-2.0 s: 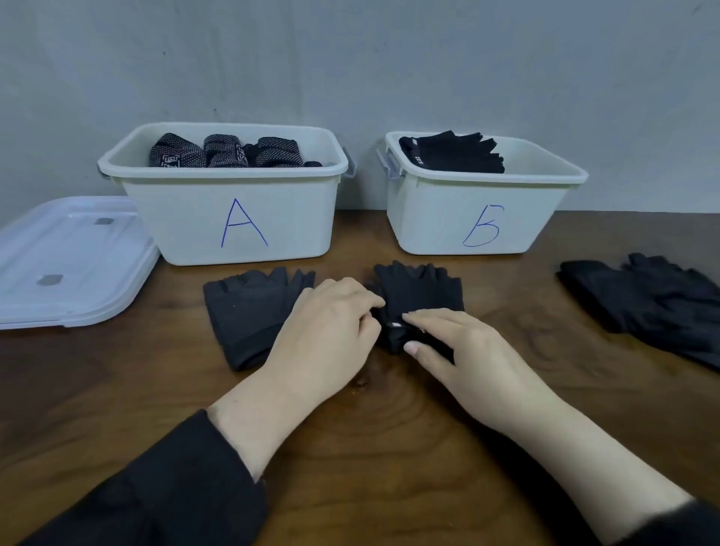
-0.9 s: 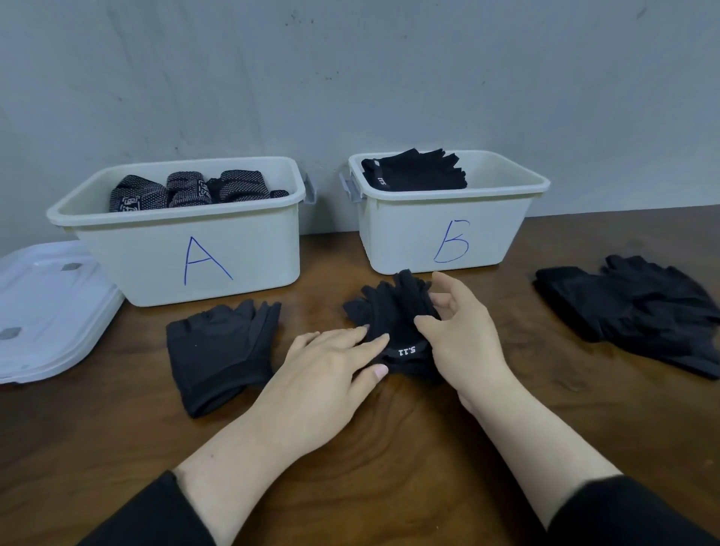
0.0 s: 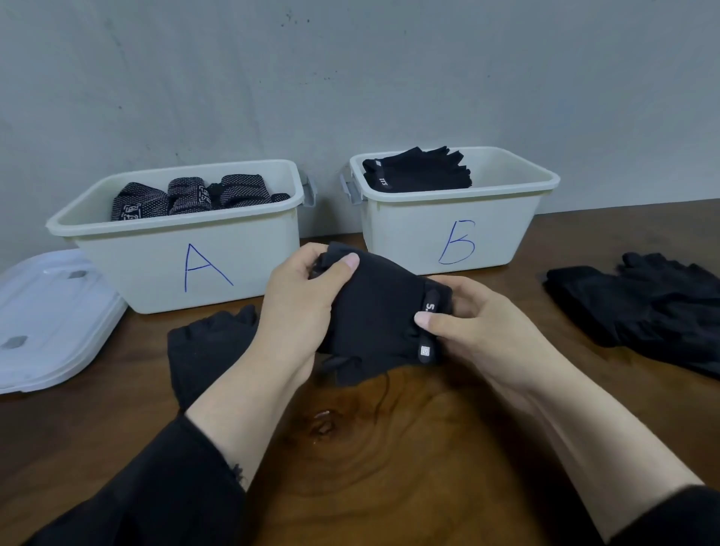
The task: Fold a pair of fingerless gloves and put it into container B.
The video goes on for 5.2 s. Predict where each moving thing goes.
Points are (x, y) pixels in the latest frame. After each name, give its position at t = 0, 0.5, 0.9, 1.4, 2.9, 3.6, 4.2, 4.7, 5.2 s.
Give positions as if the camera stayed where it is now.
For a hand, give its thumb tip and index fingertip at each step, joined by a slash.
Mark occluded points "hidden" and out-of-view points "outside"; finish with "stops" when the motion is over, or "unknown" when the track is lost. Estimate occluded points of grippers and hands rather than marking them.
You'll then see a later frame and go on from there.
stacked pair of black fingerless gloves: (377, 315) (440, 281) (434, 93) (407, 165) stops
black fingerless glove: (214, 352) (214, 352) (214, 352) (214, 352) (214, 352) (214, 352) (222, 346) (218, 345) (367, 294)
black fingerless glove: (616, 304) (616, 304) (616, 304) (616, 304) (620, 294) (394, 342) (360, 353) (336, 353) (353, 393)
left hand: (354, 255)/(358, 257) (346, 261)/(355, 256) (341, 256)/(342, 235) (351, 257)/(351, 235) (487, 340)/(482, 310) (401, 382)/(387, 371) (260, 402)/(255, 376) (219, 372)/(216, 377) (358, 330)/(375, 314)
right hand: (415, 316)/(417, 284) (477, 257)/(483, 236) (474, 35)/(470, 17) (406, 139)/(412, 133) (595, 303)/(594, 300) (433, 358)/(419, 345) (344, 406)/(335, 348) (334, 399)/(322, 358) (373, 318)/(357, 297)

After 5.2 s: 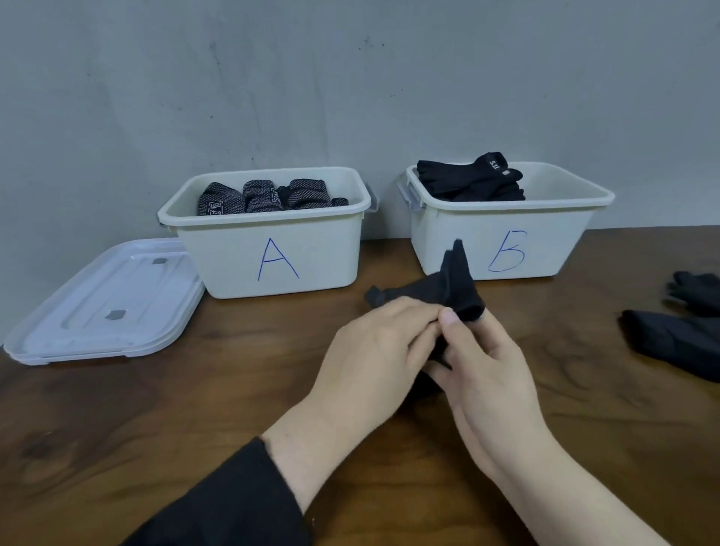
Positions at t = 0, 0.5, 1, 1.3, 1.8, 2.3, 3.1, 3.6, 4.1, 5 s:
black fingerless glove: (433, 293) (510, 284) (461, 250) (409, 322) (413, 331) (422, 330) (443, 307) (460, 284) (492, 226) (457, 176)
black fingerless glove: (425, 377) (424, 341) (417, 341) (394, 363) (413, 362) (424, 359) (447, 321) (463, 295) (495, 235) (457, 188)
left hand: (433, 321)/(446, 310) (392, 380)/(405, 368) (378, 350)/(391, 344) (368, 341)/(380, 338) (372, 322)/(372, 302) (392, 327)/(391, 297) (411, 328)/(388, 293) (425, 295)/(424, 293) (412, 252)/(421, 250) (403, 249)/(410, 251)
right hand: (448, 312)/(430, 293) (525, 290)/(511, 281) (495, 236)/(481, 222) (411, 353)/(406, 334) (453, 328)/(456, 310) (453, 324)/(465, 298) (470, 285)/(469, 247) (485, 273)/(470, 264) (521, 205)/(510, 199) (440, 150)/(441, 166)

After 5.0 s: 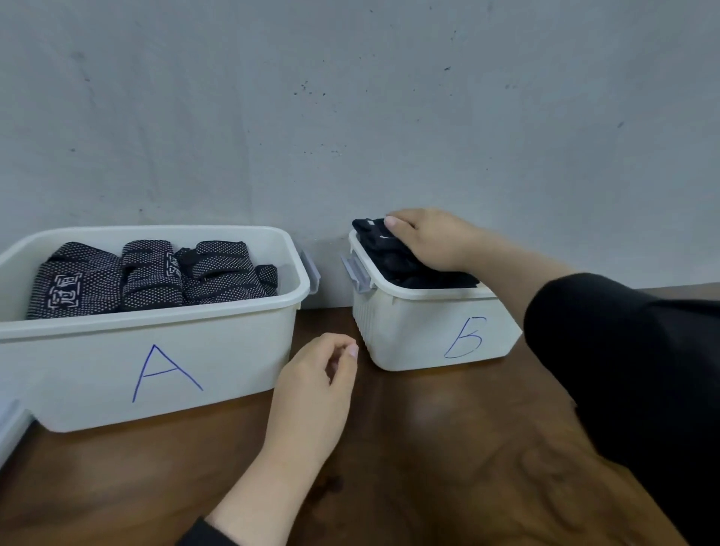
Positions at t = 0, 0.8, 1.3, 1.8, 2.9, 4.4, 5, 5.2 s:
black fingerless glove: (407, 248) (404, 262) (422, 252) stops
black fingerless glove: (409, 263) (407, 273) (426, 269) stops
black fingerless glove: (690, 471) (690, 471) (690, 471) outside (580, 464) outside outside outside
black fingerless glove: (673, 391) (673, 391) (673, 391) (673, 391) (669, 392) (482, 468) (388, 429) (377, 427)
left hand: (351, 346)/(359, 348) (356, 351)/(362, 348) (421, 384)/(428, 372) (544, 456)/(539, 427) (537, 502)/(536, 454) outside/(394, 524) (313, 475)/(298, 416) (325, 452)/(287, 387)
right hand: (390, 220)/(389, 235) (379, 250)/(377, 251) (475, 367)/(457, 348) (588, 435)/(604, 415) (704, 411)/outside (519, 506)/(525, 517) (473, 398)/(444, 430) (460, 401)/(431, 424)

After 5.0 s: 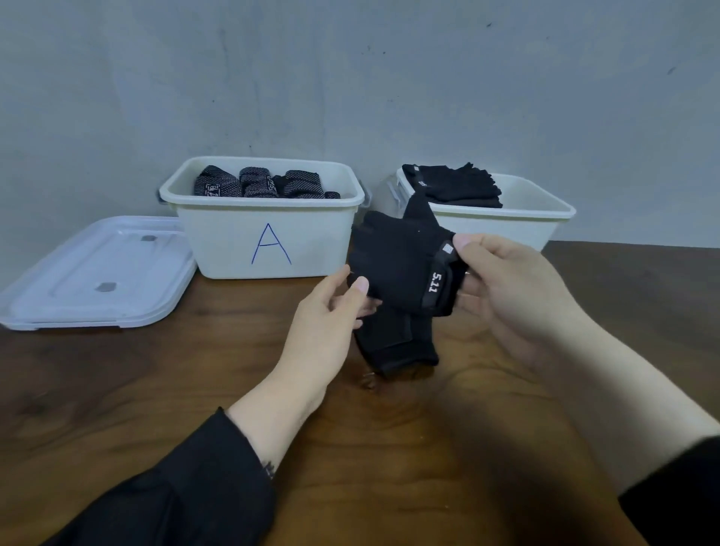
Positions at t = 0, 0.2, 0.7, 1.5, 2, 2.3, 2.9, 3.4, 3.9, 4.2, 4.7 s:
black fingerless glove: (396, 340) (396, 340) (396, 340) (397, 336) (396, 327) (408, 318) (391, 316) (407, 283) (486, 160) (452, 166) (443, 189)
black fingerless glove: (405, 261) (400, 266) (391, 320) (390, 316) (389, 314) (402, 305) (387, 309) (406, 276) (487, 151) (454, 157) (442, 180)
left hand: (360, 280)/(353, 261) (368, 276)/(347, 245) (392, 321)/(381, 297) (397, 340)/(401, 323) (398, 347)/(407, 332) (367, 294)/(369, 282) (374, 277)/(373, 269) (385, 270)/(378, 257) (388, 242)/(386, 260) (381, 238)/(380, 262) (384, 243)/(383, 266)
right hand: (456, 240)/(437, 258) (451, 250)/(432, 264) (435, 320)/(437, 331) (427, 338)/(416, 343) (403, 299)/(426, 325) (422, 290)/(421, 290) (409, 310)/(399, 291) (435, 282)/(427, 268) (530, 134)/(518, 126) (476, 143)/(481, 146) (428, 167)/(428, 169)

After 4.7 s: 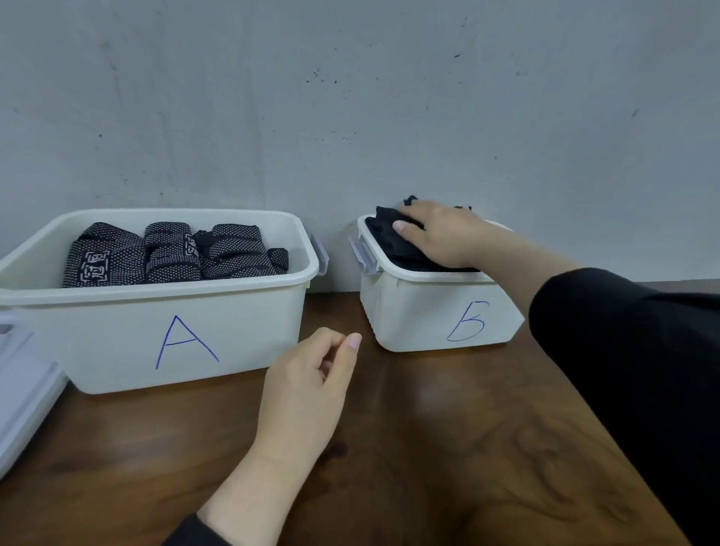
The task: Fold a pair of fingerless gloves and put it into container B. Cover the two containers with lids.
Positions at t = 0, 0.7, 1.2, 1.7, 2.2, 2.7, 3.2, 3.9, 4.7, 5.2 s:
black fingerless glove: (416, 244) (415, 247) (436, 243) stops
black fingerless glove: (414, 233) (413, 236) (435, 228) stops
white plastic lid with gray handle: (22, 377) (22, 377) (22, 377) (11, 358) outside outside (185, 140) (206, 232) (203, 246) (192, 246)
left hand: (351, 341)/(350, 365) (357, 339)/(355, 364) (201, 407)/(211, 409) outside outside unknown
right hand: (398, 220)/(396, 218) (394, 226)/(392, 225) (274, 316)/(248, 334) (47, 516)/(38, 456) (34, 522)/(42, 461) (35, 450)/(47, 380) (288, 151)/(309, 156) (303, 239)/(312, 257) (278, 252)/(299, 256) (292, 246)/(296, 246)

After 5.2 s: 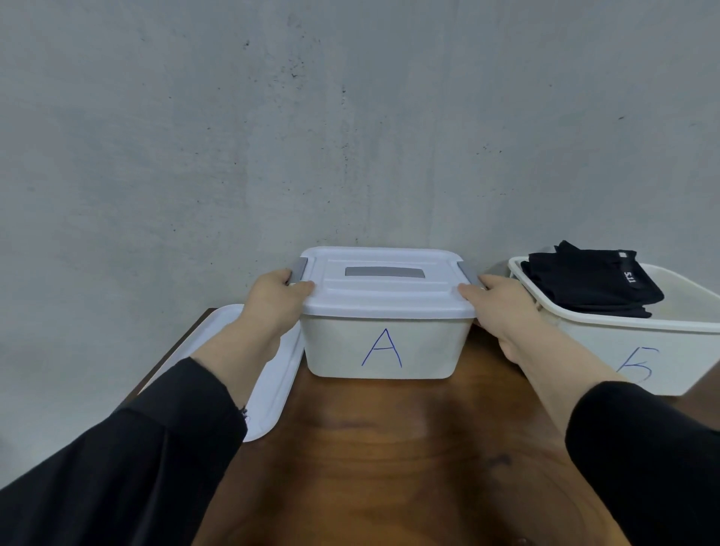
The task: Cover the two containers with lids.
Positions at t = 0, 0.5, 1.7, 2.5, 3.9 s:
white plastic lid with gray handle: (257, 377) (228, 363) (329, 194) (694, 235) (613, 293)
left hand: (308, 282)/(310, 283) (269, 410)/(259, 401) (134, 206)/(171, 219) (602, 243)/(587, 229) (564, 287)/(507, 285)
right hand: (462, 284)/(460, 283) (376, 386)/(376, 349) (535, 298)/(569, 250) outside (708, 298)/(713, 301)

